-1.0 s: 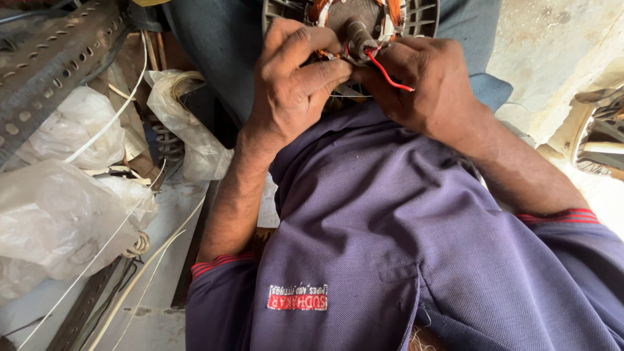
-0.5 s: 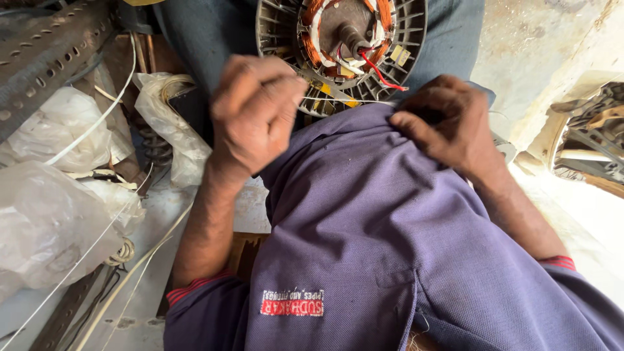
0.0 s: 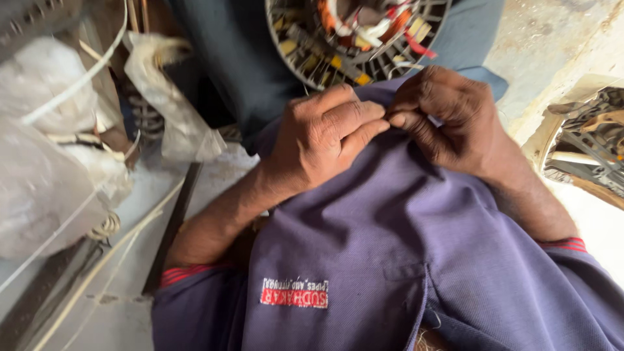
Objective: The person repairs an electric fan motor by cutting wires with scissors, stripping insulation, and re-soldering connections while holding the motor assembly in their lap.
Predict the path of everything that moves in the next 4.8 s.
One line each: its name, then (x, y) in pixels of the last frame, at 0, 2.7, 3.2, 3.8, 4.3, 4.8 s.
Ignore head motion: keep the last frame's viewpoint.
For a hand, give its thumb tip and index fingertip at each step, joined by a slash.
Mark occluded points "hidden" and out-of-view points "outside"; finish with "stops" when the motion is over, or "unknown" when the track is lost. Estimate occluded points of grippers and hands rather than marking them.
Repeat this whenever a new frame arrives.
copper-wound fan stator with shaft: (365, 14) (528, 123) (533, 121) (511, 113) (438, 131) (431, 130)
blue-handled screwdriver: hidden hidden hidden outside (355, 164) (414, 186)
piece of white string: (402, 68) (386, 259) stops
right hand: (394, 115)/(398, 110) (594, 108)/(578, 102) (603, 109)/(592, 99) outside/(589, 50) (496, 55)/(476, 66) (480, 57)/(460, 69)

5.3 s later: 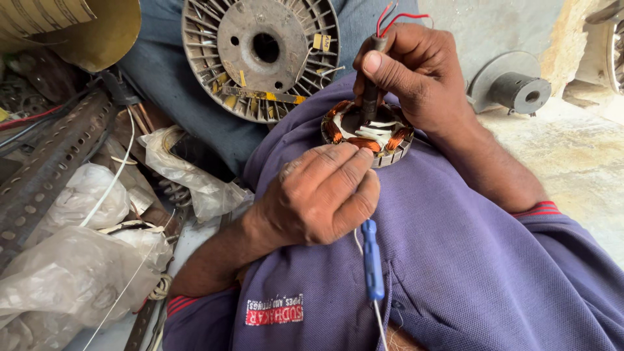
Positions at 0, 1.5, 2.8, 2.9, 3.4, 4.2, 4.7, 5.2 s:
copper-wound fan stator with shaft: (369, 127) (382, 101) (349, 104) (350, 104) (348, 97) (347, 103) (317, 90) (259, 46)
blue-handled screwdriver: (371, 249) (238, 70) stops
piece of white string: (359, 249) (313, 239) (337, 155) (339, 155) (337, 157) (335, 147) (317, 132) (275, 94)
left hand: (371, 186)/(367, 171) outside/(343, 340) (331, 168)/(323, 170) (332, 168)/(322, 172) (329, 164)/(319, 166) (329, 152)/(317, 153) (311, 134)/(303, 139) (272, 99)/(265, 98)
right hand: (368, 58)/(368, 71) (423, 9)/(409, 22) (355, 32)/(355, 47) (355, 32)/(354, 45) (351, 35)/(355, 53) (345, 41)/(350, 55) (315, 65)/(325, 53) (276, 80)/(269, 51)

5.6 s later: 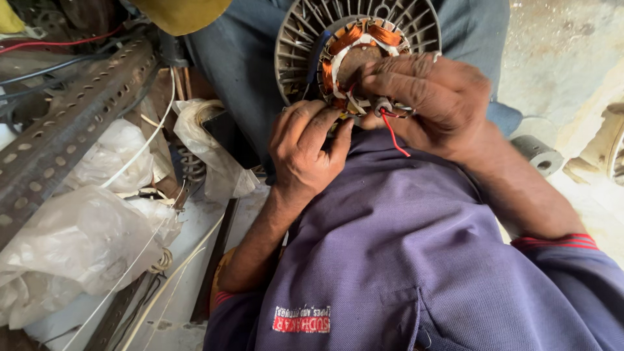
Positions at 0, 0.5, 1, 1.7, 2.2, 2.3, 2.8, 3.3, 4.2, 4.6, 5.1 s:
copper-wound fan stator with shaft: (365, 68) (364, 72) (358, 79) (368, 80) (373, 75) (375, 80) (379, 83) (374, 81) (390, 80) stops
blue-handled screwdriver: (314, 63) (314, 63) (314, 63) (314, 63) (315, 79) (313, 82) (297, 99) (231, 117) (319, 169) (323, 165) (325, 164)
piece of white string: (341, 113) (312, 117) (312, 117) (310, 124) (293, 114) stops
left hand: (349, 120)/(338, 108) (348, 113)/(315, 93) (343, 120)/(300, 77) (290, 111)/(274, 97) (306, 104)/(292, 105) (302, 97)/(291, 103) (291, 111)/(283, 116) (249, 111)/(236, 129) (327, 160)/(318, 164) (326, 159)/(322, 161) (328, 158)/(322, 161)
right hand: (369, 115)/(376, 81) (397, 118)/(419, 74) (375, 120)/(376, 98) (397, 131)/(412, 86) (410, 134)/(429, 98) (407, 137)/(426, 98) (397, 135)/(422, 98) (392, 135)/(370, 125) (432, 114)/(444, 82) stops

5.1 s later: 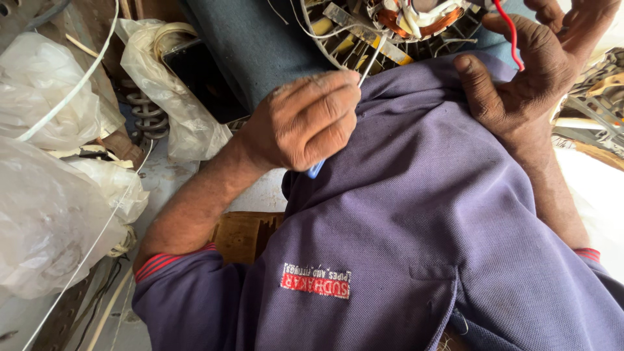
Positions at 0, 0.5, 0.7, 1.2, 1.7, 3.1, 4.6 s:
copper-wound fan stator with shaft: (421, 14) (419, 10) (418, 11) (421, 13) (420, 10) outside outside
blue-handled screwdriver: (342, 117) (344, 114) (349, 108) (349, 112) (352, 108) (368, 95) (326, 33)
left hand: (357, 108)/(348, 112) (357, 106)/(350, 111) (359, 100)/(353, 107) (364, 109)/(354, 114) (366, 99)/(357, 107) (373, 116)/(361, 119) outside
right hand: (464, 65)/(495, 22) (461, 63)/(496, 23) (459, 63)/(490, 20) (459, 65)/(491, 22) (459, 64)/(491, 22) (439, 73)/(477, 21) (413, 50)/(425, 12)

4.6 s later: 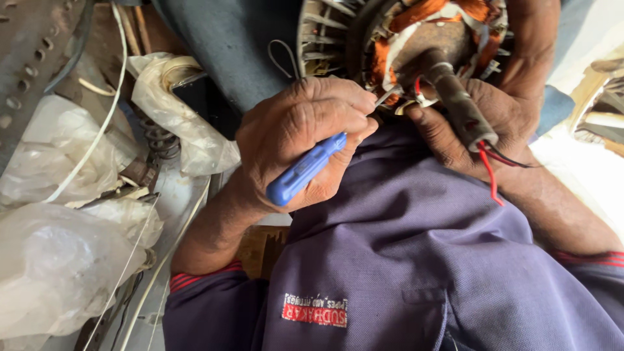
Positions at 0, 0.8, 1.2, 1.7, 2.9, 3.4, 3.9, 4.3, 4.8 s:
copper-wound fan stator with shaft: (437, 54) (442, 66) (446, 67) (444, 70) (444, 63) (452, 61) (452, 61) (456, 68) (485, 83)
blue-handled screwdriver: (327, 151) (330, 167) (348, 63) (342, 154) (327, 127) (298, 150) (372, 206) (366, 164) (352, 138)
left hand: (377, 120)/(357, 117) (382, 125)/(370, 124) (398, 82)/(386, 83) (390, 130)/(386, 130) (385, 113)/(371, 115) (348, 120)/(343, 125) (406, 157)/(413, 165) (410, 136)/(412, 133) (394, 129)/(385, 119)
right hand: (420, 115)/(434, 76) (422, 122)/(435, 86) (424, 119)/(440, 82) (429, 121)/(441, 86) (433, 122)/(452, 79) (457, 97)/(459, 74) (437, 122)/(453, 86) (443, 108)/(474, 77) (462, 109)/(495, 100)

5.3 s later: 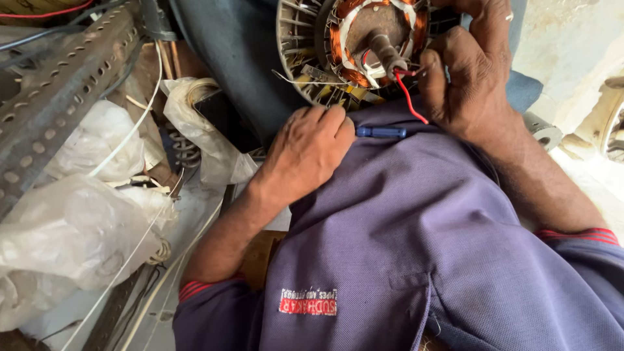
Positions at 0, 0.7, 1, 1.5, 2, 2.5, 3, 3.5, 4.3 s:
copper-wound fan stator with shaft: (376, 35) (372, 50) (372, 50) (372, 50) (372, 50) (372, 50) (378, 47) (382, 51) (377, 46)
small yellow insulation paper piece: hidden (372, 119) (378, 109) (388, 113) (378, 119) (370, 106) (348, 60) (354, 60) (358, 63)
left hand: (348, 138)/(340, 134) (363, 121)/(362, 109) (369, 123)/(372, 112) (376, 133)/(377, 121) (382, 141)/(385, 129) (365, 128)/(368, 118) (342, 80)/(344, 64) (348, 80)/(347, 65) (363, 75)/(364, 69)
right hand: (426, 49)/(433, 48) (406, 116)/(412, 96) (389, 123)/(388, 113) (392, 119)/(391, 112) (385, 119)/(377, 105) (382, 118)/(379, 104) (384, 90)/(394, 47) (383, 95)/(382, 61) (382, 89)/(393, 60)

